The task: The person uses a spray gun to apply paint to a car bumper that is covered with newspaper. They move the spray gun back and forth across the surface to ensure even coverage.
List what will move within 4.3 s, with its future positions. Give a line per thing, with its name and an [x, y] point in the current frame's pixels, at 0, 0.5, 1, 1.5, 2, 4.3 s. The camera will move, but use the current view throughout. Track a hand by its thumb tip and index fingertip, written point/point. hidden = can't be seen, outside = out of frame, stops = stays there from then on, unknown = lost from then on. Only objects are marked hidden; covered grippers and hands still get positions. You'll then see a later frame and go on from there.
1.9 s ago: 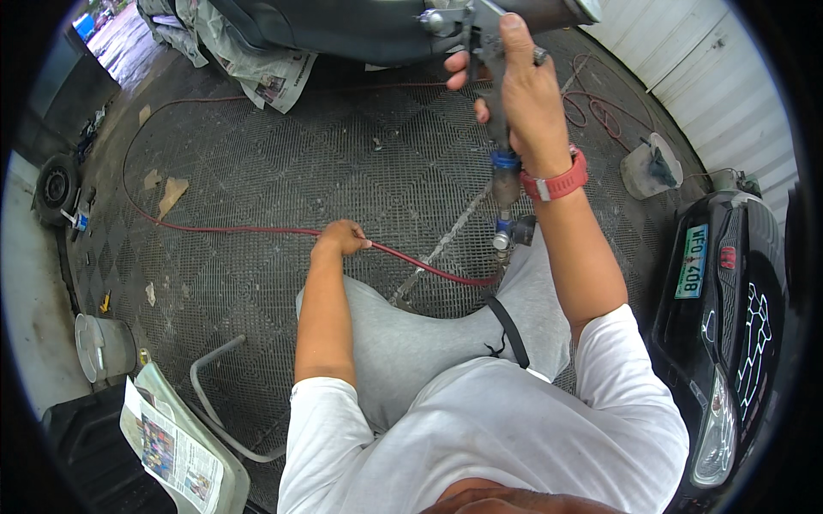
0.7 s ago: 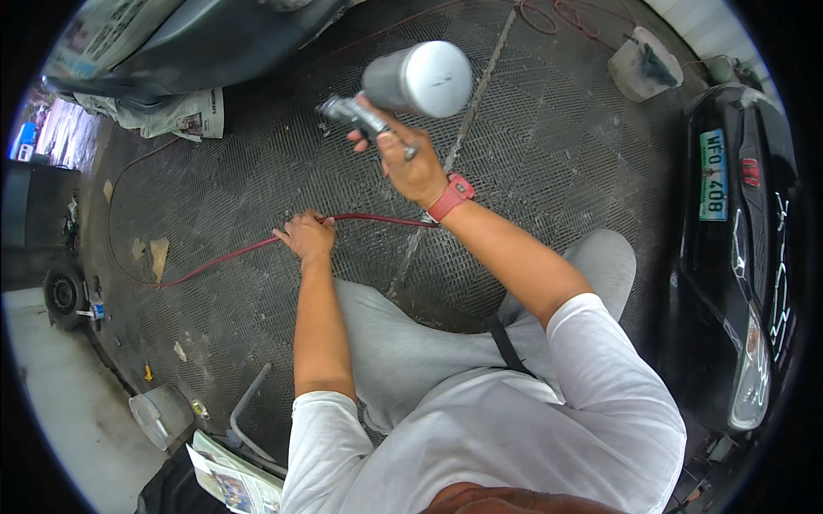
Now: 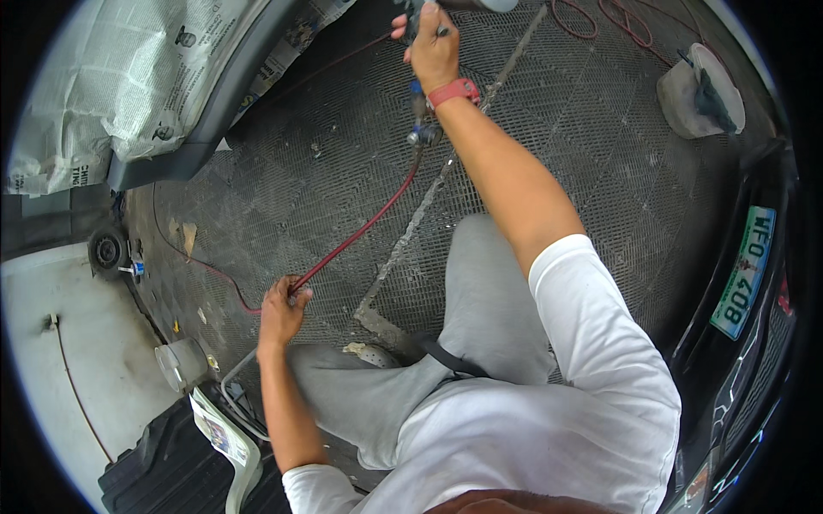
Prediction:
silver paint spray gun: [427, 13] [380, 49] [304, 133] outside [329, 53] hidden
red air hose: [291, 290] [294, 266] [295, 275] [304, 259] [308, 261] [515, 91]
left hand: [310, 292]/[298, 283] [323, 256]/[314, 269] [329, 262]/[317, 286] [340, 250]/[327, 261] [341, 250]/[327, 274] [556, 90]/[527, 101]
right hand: [425, 4]/outside [378, 68]/[364, 44] [308, 160]/[287, 139] outside [323, 48]/[313, 63] unknown

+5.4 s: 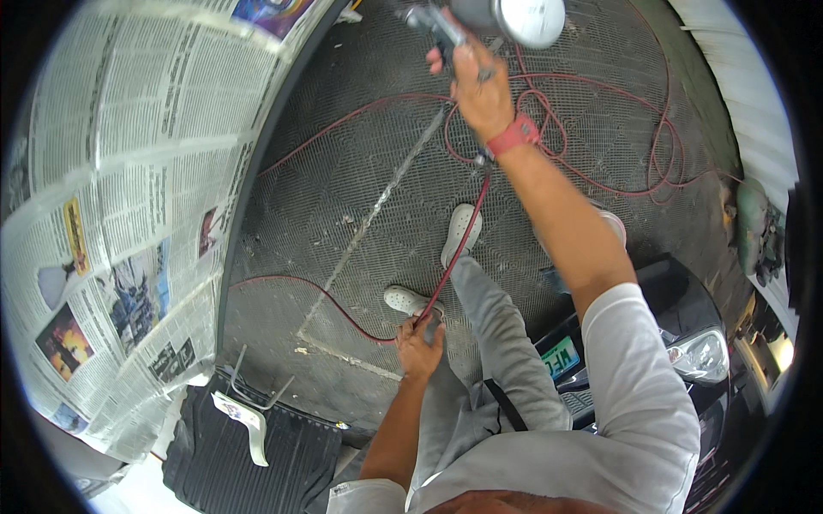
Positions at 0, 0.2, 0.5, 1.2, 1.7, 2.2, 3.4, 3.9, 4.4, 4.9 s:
silver paint spray gun: [463, 26] [381, 160] [311, 279] [273, 325] [347, 193] [471, 22] hidden hidden hidden hidden
red air hose: [417, 323] [415, 352] [408, 372] [390, 380] [401, 347] [408, 313] [431, 176] [603, 101] hidden hidden
left hand: [444, 327]/[429, 316] [442, 355]/[427, 342] [435, 374]/[416, 362] [415, 377]/[397, 364] [429, 349]/[412, 333] [437, 318]/[421, 302] [462, 175]/[431, 193] [619, 104]/[590, 103] outside outside
right hand: [451, 49]/[441, 20] [373, 194]/[362, 159] [321, 310]/[308, 290] [288, 341]/[280, 329] [339, 222]/[332, 193] [460, 25]/[452, 5] unknown

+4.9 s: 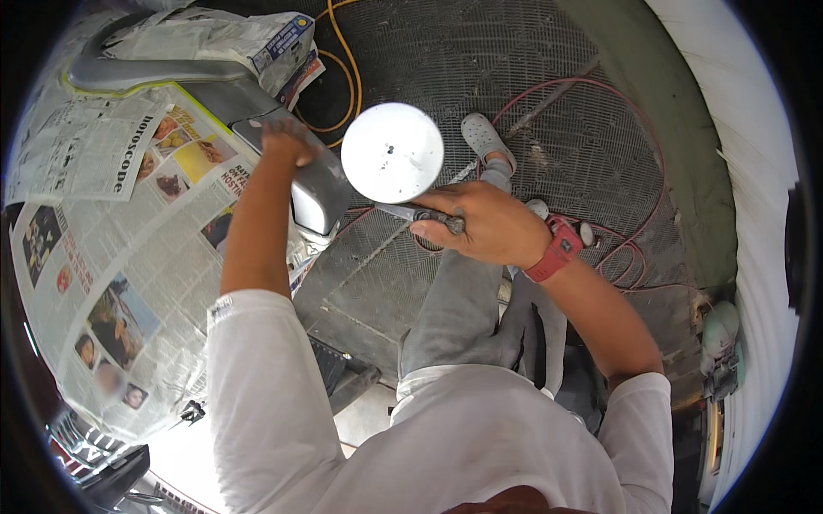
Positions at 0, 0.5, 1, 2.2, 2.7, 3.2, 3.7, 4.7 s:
silver paint spray gun: [404, 190] [382, 140] [387, 141] [337, 37] [239, 25] outside outside [297, 4]
red air hose: [576, 229] [596, 170] [614, 136] outside outside outside [290, 3] outside
left hand: [319, 152]/[301, 125] [356, 188]/[355, 161] [327, 197]/[310, 166] [323, 139]/[308, 139] [263, 111]/[256, 97] [329, 165]/[308, 134] [315, 157]/[285, 137] [404, 192]/[374, 183]
right hand: [414, 232]/[407, 197] [396, 173]/[394, 155] [409, 175]/[396, 164] [342, 49]/[347, 51] [233, 32]/[249, 39] outside/[266, 12] outside/[281, 12] outside/[311, 19]

